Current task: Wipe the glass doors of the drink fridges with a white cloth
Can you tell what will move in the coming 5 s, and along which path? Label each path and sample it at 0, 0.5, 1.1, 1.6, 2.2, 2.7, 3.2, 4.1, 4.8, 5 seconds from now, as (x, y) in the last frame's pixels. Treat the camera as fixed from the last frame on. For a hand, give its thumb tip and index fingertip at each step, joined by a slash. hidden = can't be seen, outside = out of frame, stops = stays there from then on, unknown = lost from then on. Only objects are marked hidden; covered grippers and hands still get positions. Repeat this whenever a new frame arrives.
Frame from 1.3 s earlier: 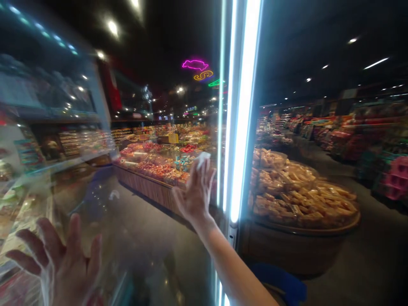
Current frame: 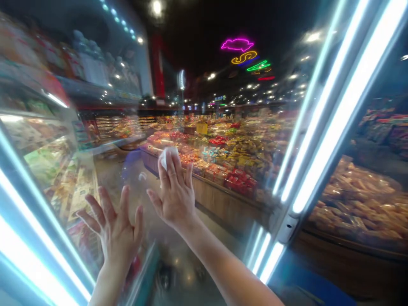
white cloth: (168, 157) (164, 171) (231, 217) (280, 185) (234, 203) (163, 205) (110, 199) (252, 155) (259, 212) (235, 217)
left hand: (141, 209)/(126, 187) (139, 216)/(129, 197) (191, 228)/(194, 211) (220, 221)/(224, 202) (200, 218)/(201, 201) (145, 232)/(134, 217) (121, 233)/(101, 222) (170, 215)/(161, 198) (202, 243)/(208, 229) (195, 247)/(200, 232)
right hand: (150, 198)/(160, 168) (149, 210)/(154, 185) (216, 225)/(229, 208) (252, 210)/(272, 193) (229, 213)/(235, 194) (174, 224)/(158, 210) (128, 217)/(101, 207) (217, 188)/(234, 162) (242, 232)/(252, 215) (232, 232)/(242, 214)

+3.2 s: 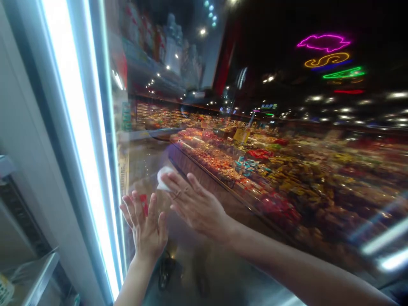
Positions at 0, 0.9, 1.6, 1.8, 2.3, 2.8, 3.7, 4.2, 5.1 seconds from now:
white cloth: (165, 178) (370, 185) (324, 256) (286, 247) (273, 240) (267, 252) (319, 277) (311, 226) (187, 213)
left hand: (159, 213)/(152, 197) (212, 216)/(217, 196) (234, 258)/(253, 248) (225, 259)/(243, 248) (189, 249)/(196, 236) (162, 242)/(159, 225) (257, 279)/(282, 267) (255, 267)/(284, 256) (170, 233)/(172, 217)
right hand: (175, 202)/(160, 184) (286, 208)/(330, 185) (288, 268)/(315, 256) (275, 263)/(301, 249) (250, 254)/(270, 240) (223, 255)/(244, 244) (288, 276)/(320, 268) (297, 255)/(306, 234) (200, 236)/(185, 216)

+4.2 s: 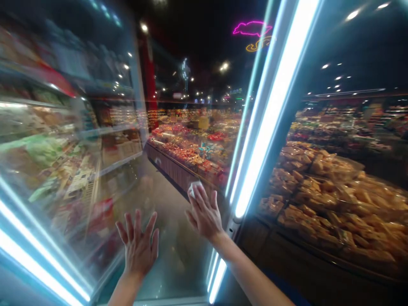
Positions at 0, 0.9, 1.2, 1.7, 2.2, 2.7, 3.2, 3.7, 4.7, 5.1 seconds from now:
white cloth: (194, 190) (85, 204) (46, 178) (31, 90) (123, 69) (174, 122) (181, 128) (124, 150) (37, 130) (122, 182)
left hand: (154, 231)/(155, 216) (75, 224)/(57, 209) (59, 206)/(30, 191) (52, 179)/(12, 161) (109, 163)/(94, 139) (152, 167)/(148, 144) (149, 174)/(146, 152) (112, 181)/(103, 160) (59, 199)/(29, 182) (116, 195)/(110, 177)
right hand: (187, 213)/(186, 196) (101, 220)/(78, 207) (66, 203)/(33, 184) (56, 153)/(28, 106) (125, 127)/(116, 69) (167, 159)/(166, 120) (166, 172)/(164, 138) (130, 187)/(114, 158) (57, 181)/(22, 146) (133, 202)/(117, 176)

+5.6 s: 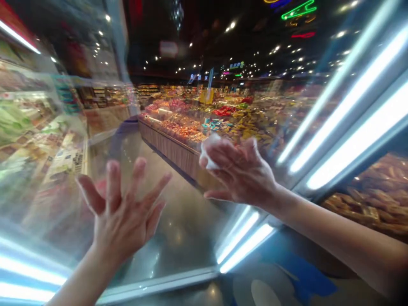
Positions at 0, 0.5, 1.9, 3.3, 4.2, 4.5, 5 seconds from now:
white cloth: (211, 152) (181, 236) (101, 233) (151, 219) (231, 233) (219, 236) (164, 250)
right hand: (197, 203)/(186, 172) (187, 250)/(178, 230) (121, 246)/(96, 229) (151, 243)/(139, 230) (207, 246)/(220, 239) (200, 249)/(210, 243) (168, 260)/(162, 246)

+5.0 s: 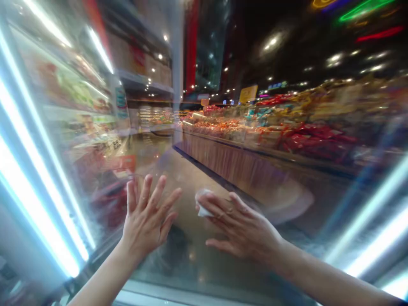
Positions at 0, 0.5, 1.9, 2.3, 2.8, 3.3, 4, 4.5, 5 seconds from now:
white cloth: (204, 203) (146, 179) (356, 223) (355, 245) (244, 262) (165, 222) (122, 228) (190, 94) hidden
left hand: (174, 211)/(180, 191) (125, 225)/(114, 209) (189, 232)/(195, 212) (224, 251)/(247, 237) (186, 242)/(197, 233) (134, 241)/(132, 228) (125, 248)/(107, 237) unknown
right hand: (211, 229)/(204, 190) (151, 233)/(138, 200) (279, 246)/(322, 233) (281, 263)/(321, 246) (245, 275)/(238, 249) (172, 253)/(161, 229) (136, 244)/(115, 221) unknown

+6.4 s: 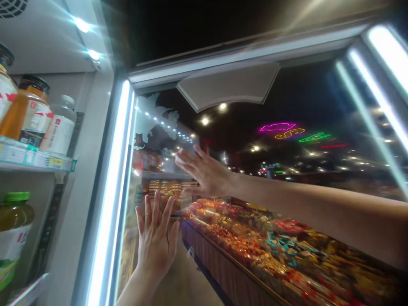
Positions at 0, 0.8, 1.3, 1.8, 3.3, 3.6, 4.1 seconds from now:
white cloth: (180, 157) (213, 132) (296, 116) (338, 111) (267, 240) (306, 287) outside
left hand: (172, 223)/(171, 200) (200, 189)/(196, 165) (300, 173)/(285, 146) (327, 182)/(322, 150) outside/(165, 273) outside/(198, 284) outside
right hand: (183, 194)/(174, 165) (215, 153)/(208, 130) (294, 141)/(285, 116) (328, 141)/(317, 113) (242, 285)/(247, 248) outside/(298, 285) outside/(398, 291)

